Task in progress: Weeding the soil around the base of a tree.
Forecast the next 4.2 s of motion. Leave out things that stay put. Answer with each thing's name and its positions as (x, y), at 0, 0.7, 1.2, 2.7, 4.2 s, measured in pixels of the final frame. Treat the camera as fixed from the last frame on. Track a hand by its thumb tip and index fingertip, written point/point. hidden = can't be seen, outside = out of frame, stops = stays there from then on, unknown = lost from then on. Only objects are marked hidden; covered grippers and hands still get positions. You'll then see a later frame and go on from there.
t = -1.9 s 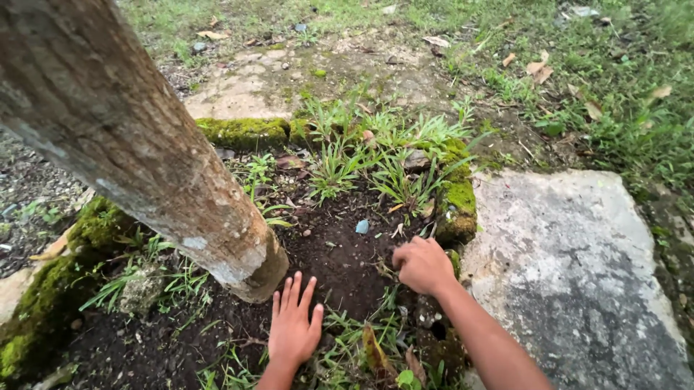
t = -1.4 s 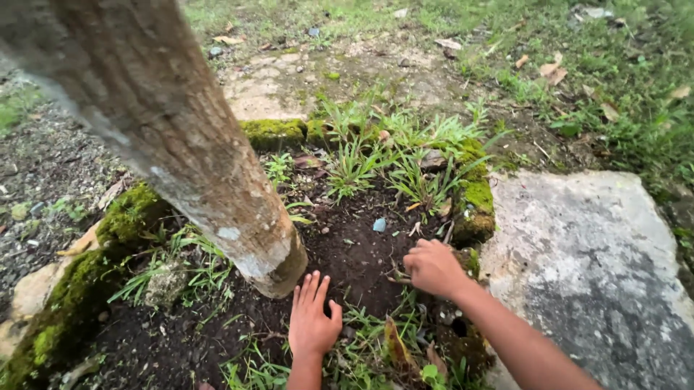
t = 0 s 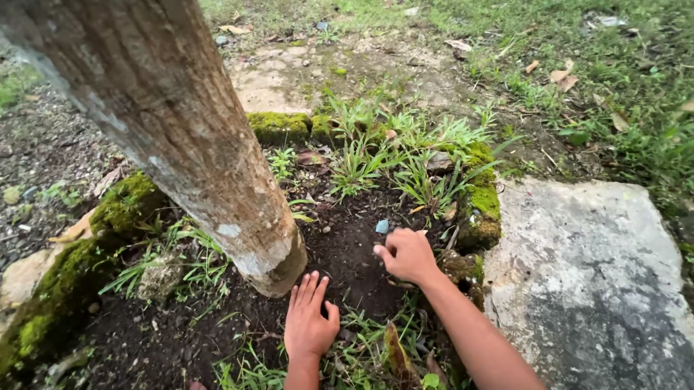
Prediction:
small blue plastic shard: (382, 226) (384, 262) (373, 306) stops
right hand: (379, 254)/(392, 256) (390, 251)/(384, 247) (328, 226)/(332, 194) (372, 242)/(365, 217) (378, 348)/(390, 333)

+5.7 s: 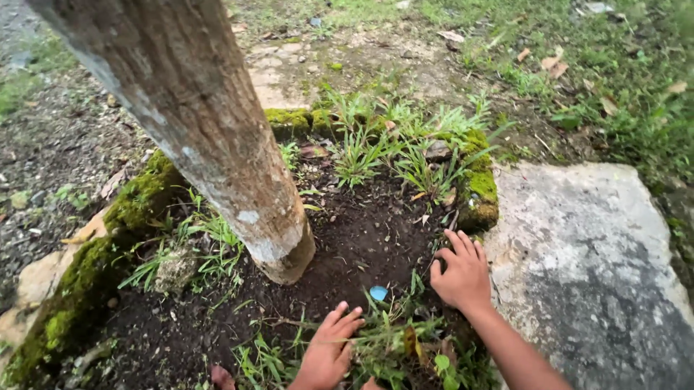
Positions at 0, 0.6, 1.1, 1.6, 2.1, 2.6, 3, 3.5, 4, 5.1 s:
left hand: (351, 342)/(361, 320) (330, 336)/(334, 314) (238, 299)/(223, 289) (266, 336)/(270, 334) (240, 323)/(218, 303) (234, 323)/(212, 305) (229, 319)/(198, 310) (223, 321)/(202, 307) stops
right hand: (436, 263)/(439, 258) (359, 294)/(361, 269) (326, 330)/(328, 293) (329, 324)/(332, 291) (317, 316)/(315, 291) (274, 305)/(276, 301) (265, 314)/(267, 309) (248, 272)/(251, 253) (261, 262)/(263, 263) (245, 259)/(256, 247)

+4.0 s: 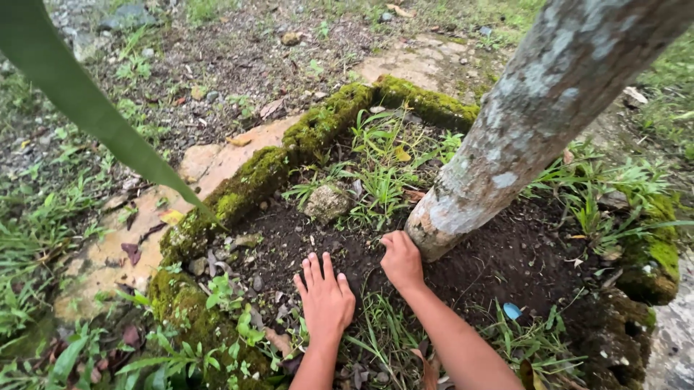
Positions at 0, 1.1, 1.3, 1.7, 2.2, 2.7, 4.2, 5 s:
left hand: (340, 275)/(321, 254) (342, 275)/(321, 253) (343, 275)/(321, 254) (342, 274)/(320, 253) (342, 274)/(319, 252) (341, 275)/(319, 253) (341, 273)/(321, 252) (302, 305)/(289, 284)
right hand: (387, 239)/(387, 240) (376, 229)/(389, 223) (383, 230)/(389, 203) (386, 231)/(384, 222) (382, 232)/(382, 231) (373, 221)/(379, 201) (369, 240)/(372, 243) (384, 313)/(385, 306)

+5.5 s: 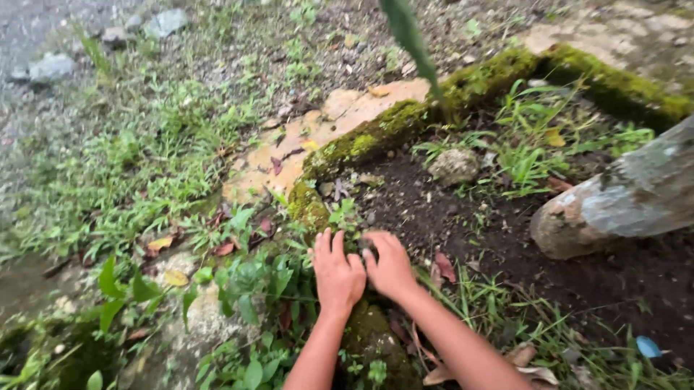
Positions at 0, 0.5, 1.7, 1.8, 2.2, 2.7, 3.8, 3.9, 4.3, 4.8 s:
small leafy weed sprigs: (344, 213) (344, 213) (344, 213) (344, 213) (344, 213) (371, 219) (375, 239) (371, 238) (376, 235) (367, 229)
left hand: (351, 254)/(336, 231) (348, 252)/(326, 226) (342, 243)/(328, 225) (342, 244)/(327, 225) (341, 244)/(327, 226) (340, 244)/(325, 227) stops
right hand: (365, 252)/(365, 237) (364, 252)/(363, 245) (379, 237)/(386, 228) (364, 232)/(372, 213) (364, 232)/(366, 219) (383, 232)/(384, 231) (382, 247)/(377, 233) (373, 247)/(374, 228) (381, 232)/(376, 227) (353, 230)/(364, 218)

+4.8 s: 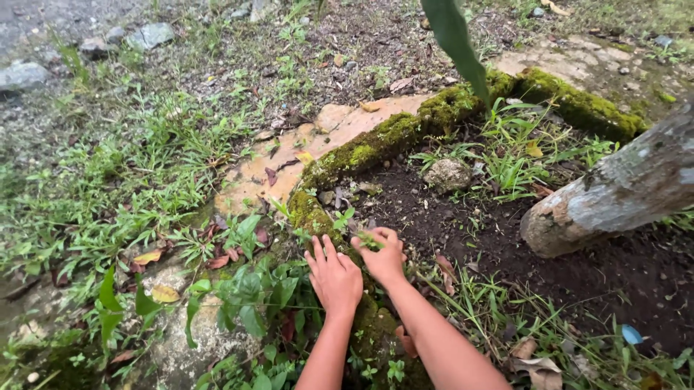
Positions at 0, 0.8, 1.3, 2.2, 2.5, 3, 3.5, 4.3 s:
small leafy weed sprigs: (370, 239) (379, 250) (394, 246) (355, 235) (378, 239) (364, 236) (464, 274) hidden
right hand: (353, 241)/(363, 230) (357, 249)/(368, 232) (381, 246)/(379, 244) (365, 237)/(358, 228) (371, 239)/(374, 236) (358, 235)/(358, 232) (461, 295)/(469, 289) (433, 261)/(436, 259)

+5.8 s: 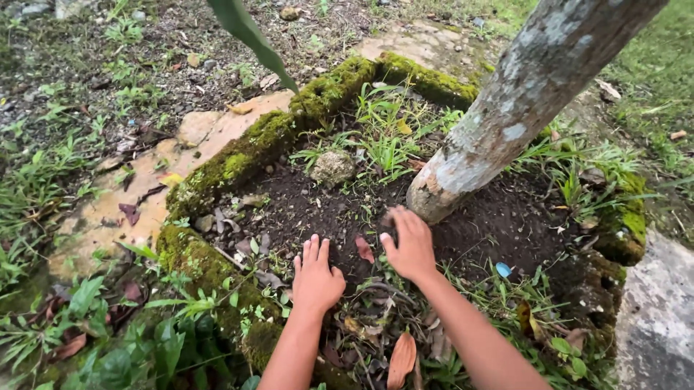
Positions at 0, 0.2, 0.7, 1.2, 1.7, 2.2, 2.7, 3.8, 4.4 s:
reddish dead leaf: (364, 249) (358, 269) (352, 282) stops
left hand: (334, 269)/(322, 239) (332, 268)/(313, 237) (333, 269)/(315, 235) (334, 269)/(313, 236) (333, 267)/(312, 235) stops
right hand: (387, 236)/(395, 208) (375, 270)/(368, 251) (373, 217)/(386, 206) (381, 231)/(386, 235) (363, 225)/(368, 221) (352, 219)/(371, 226) (358, 221)/(360, 221) (348, 224)/(362, 219) (362, 221)/(375, 226)

